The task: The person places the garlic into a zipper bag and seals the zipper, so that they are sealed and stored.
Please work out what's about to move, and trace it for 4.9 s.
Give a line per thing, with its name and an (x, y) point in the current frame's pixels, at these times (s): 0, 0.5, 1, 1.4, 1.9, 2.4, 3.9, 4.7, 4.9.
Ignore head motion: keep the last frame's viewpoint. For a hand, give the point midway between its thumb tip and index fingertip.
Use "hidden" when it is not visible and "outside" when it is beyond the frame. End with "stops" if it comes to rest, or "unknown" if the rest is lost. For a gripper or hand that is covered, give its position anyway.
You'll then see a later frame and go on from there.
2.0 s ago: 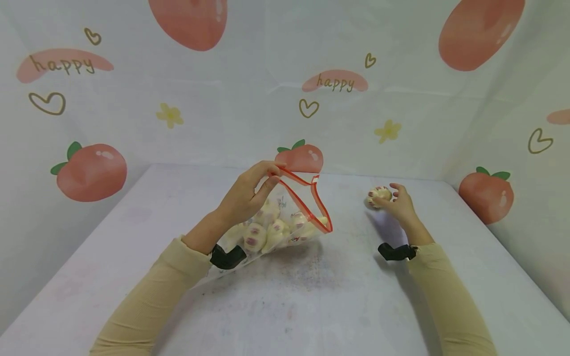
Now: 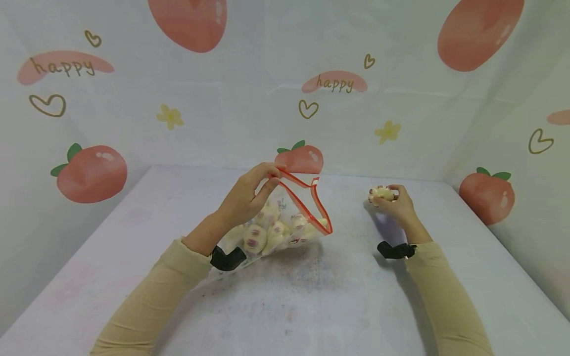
white garlic bulb with purple marks: (382, 196) (384, 193) (384, 191) (383, 189) (377, 187) (372, 187) (358, 187) (351, 188) (349, 189)
right hand: (382, 192) (384, 189) (386, 186) (385, 184) (379, 183) (373, 183) (357, 185) (351, 187) (349, 188)

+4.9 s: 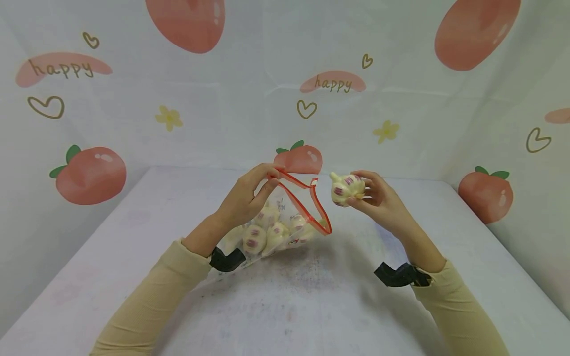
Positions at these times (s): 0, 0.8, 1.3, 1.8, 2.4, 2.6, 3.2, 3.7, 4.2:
white garlic bulb with purple marks: (347, 189) (333, 196) (327, 199) (324, 201) (318, 202) (316, 201) (307, 206) hidden hidden
right hand: (347, 188) (334, 196) (330, 201) (327, 202) (319, 205) (315, 204) (308, 204) (306, 209) (317, 192)

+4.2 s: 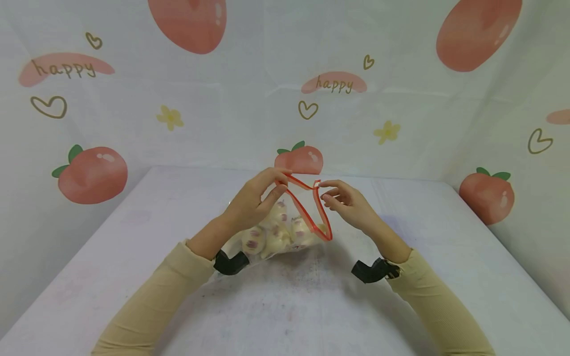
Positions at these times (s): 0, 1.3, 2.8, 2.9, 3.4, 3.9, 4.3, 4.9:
clear zipper bag with red seal: (279, 229) (272, 232) (282, 222) (282, 222) (291, 223) (292, 222) (292, 222) (286, 226)
left hand: (285, 189) (331, 274) (294, 278) (291, 279) (276, 293) (292, 276) (294, 272) (276, 276)
right hand: (318, 193) (324, 203) (345, 205) (345, 206) (353, 207) stops

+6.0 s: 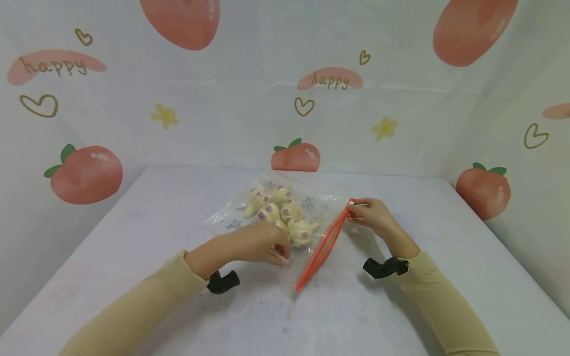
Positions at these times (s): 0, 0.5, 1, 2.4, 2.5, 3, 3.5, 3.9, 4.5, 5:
clear zipper bag with red seal: (283, 220) (288, 230) (291, 232) stops
left hand: (282, 265) (309, 199) (326, 180) (345, 197) (345, 197) (343, 196) (342, 193) (340, 192) stops
right hand: (348, 206) (347, 206) (346, 205) (345, 201) (344, 201) (342, 203) (340, 206) (337, 210) (335, 215) (334, 217)

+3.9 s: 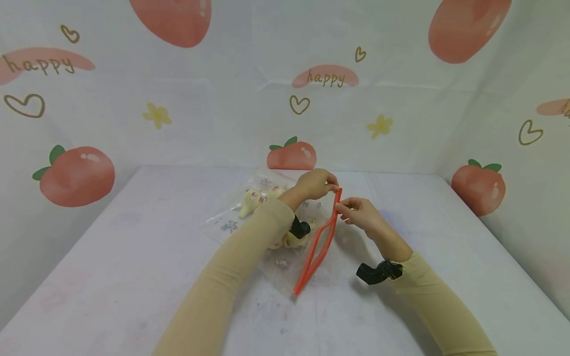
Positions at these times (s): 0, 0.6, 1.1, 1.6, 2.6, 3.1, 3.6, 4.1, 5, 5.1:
left hand: (337, 191) (335, 190) (334, 188) (332, 186) (332, 186) (330, 181) (328, 181) (328, 180) (324, 178) (323, 178)
right hand: (334, 209) (332, 214) (330, 216) (328, 219) (324, 228) (317, 237) (317, 239) (316, 244) (310, 251) (310, 252)

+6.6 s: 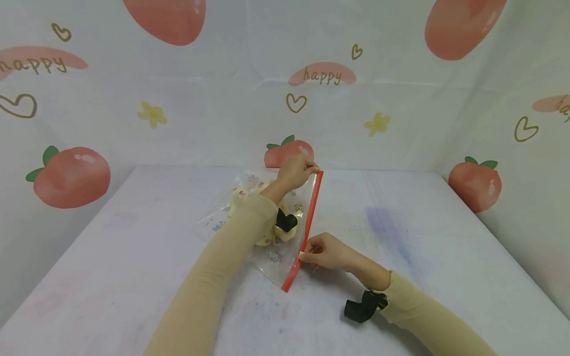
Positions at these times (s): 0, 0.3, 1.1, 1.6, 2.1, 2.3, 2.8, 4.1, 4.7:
left hand: (318, 171) (314, 172) (313, 168) (312, 166) (309, 165) (309, 162) (309, 160) (281, 163) (223, 178)
right hand: (301, 263) (299, 265) (297, 270) (294, 272) (294, 277) (292, 280) (288, 285) (305, 259) (307, 245)

